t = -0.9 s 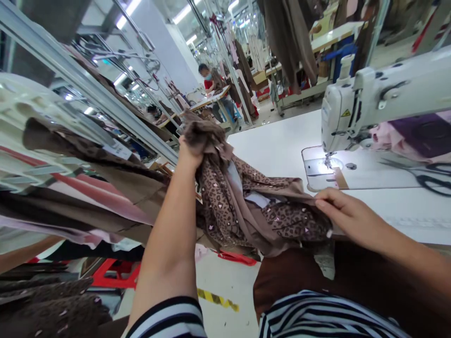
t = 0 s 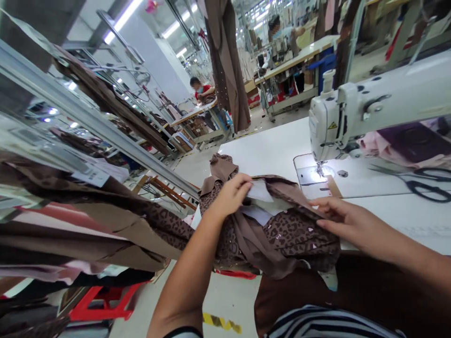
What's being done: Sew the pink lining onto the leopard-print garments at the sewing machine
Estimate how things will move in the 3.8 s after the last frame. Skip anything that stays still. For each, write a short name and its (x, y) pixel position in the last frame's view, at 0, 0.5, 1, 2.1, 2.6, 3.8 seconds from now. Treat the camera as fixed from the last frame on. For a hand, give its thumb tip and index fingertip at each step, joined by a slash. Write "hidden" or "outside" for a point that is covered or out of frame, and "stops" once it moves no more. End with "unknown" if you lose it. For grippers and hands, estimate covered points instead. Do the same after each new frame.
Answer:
brown leopard-print garment: (268, 225) (276, 219) (300, 230) (317, 218) (318, 210) (313, 201)
left hand: (251, 182)/(255, 187) (263, 148)/(267, 150) (304, 183)/(310, 184) (323, 192)/(320, 180) (322, 191)/(321, 179) (318, 183)/(321, 177)
right hand: (310, 218)/(304, 209) (309, 208)/(290, 204) (356, 212)/(330, 212) (335, 190)/(319, 185) stops

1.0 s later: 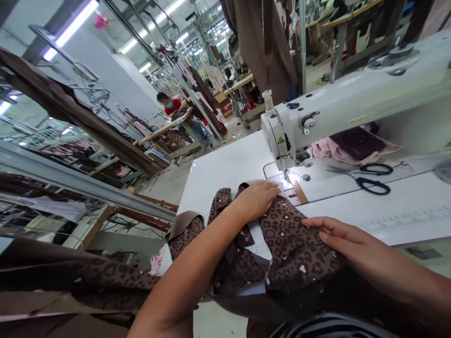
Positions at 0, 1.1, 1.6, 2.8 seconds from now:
brown leopard-print garment: (271, 252) (288, 232) (287, 223) (282, 215)
left hand: (273, 196)/(280, 195) (292, 201)/(289, 189) (291, 200)/(289, 188) (286, 193)/(288, 186)
right hand: (315, 227)/(298, 224) (301, 198)/(288, 195) stops

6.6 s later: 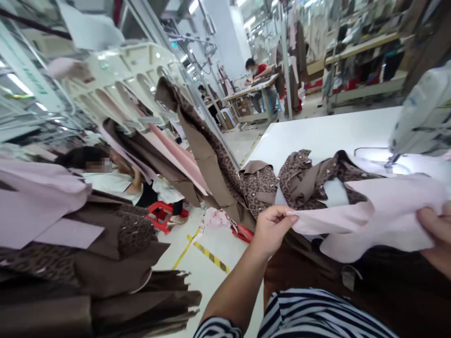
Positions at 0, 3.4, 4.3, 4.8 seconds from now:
brown leopard-print garment: (307, 185) (344, 196) (350, 194) (352, 192)
pink lining piece: (384, 216) (413, 222) (407, 216) (401, 212)
left hand: (299, 216)/(297, 218) (374, 163)/(372, 165) (370, 164)/(370, 168) (377, 159)/(376, 165)
right hand: (406, 208)/(386, 196) (407, 186)/(386, 189) (408, 183)/(391, 189) (392, 187)/(382, 188)

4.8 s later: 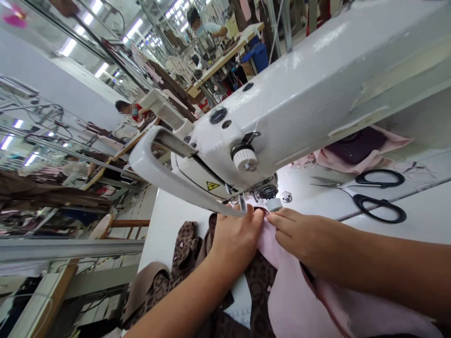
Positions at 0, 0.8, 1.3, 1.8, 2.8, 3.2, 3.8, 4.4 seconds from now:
brown leopard-print garment: (252, 286) (250, 281) (253, 282) (254, 285) (250, 299) (250, 297) (249, 295) (247, 291)
pink lining piece: (303, 296) (290, 287) (291, 292) (295, 294) (300, 306) (300, 308) (297, 303) (297, 301)
left hand: (251, 215)/(257, 217) (255, 219)/(257, 220) (254, 218)/(259, 221) (256, 215)/(258, 224) (248, 213)/(254, 209) (253, 217)/(254, 221) (261, 222)/(269, 217) (259, 218)/(265, 213)
right hand: (280, 246)/(277, 244) (284, 253)/(263, 237) (282, 260)/(272, 244) (283, 256)/(273, 247) (290, 256)/(280, 256) (291, 255)/(281, 255) (290, 258)/(279, 257) (289, 263)/(284, 262)

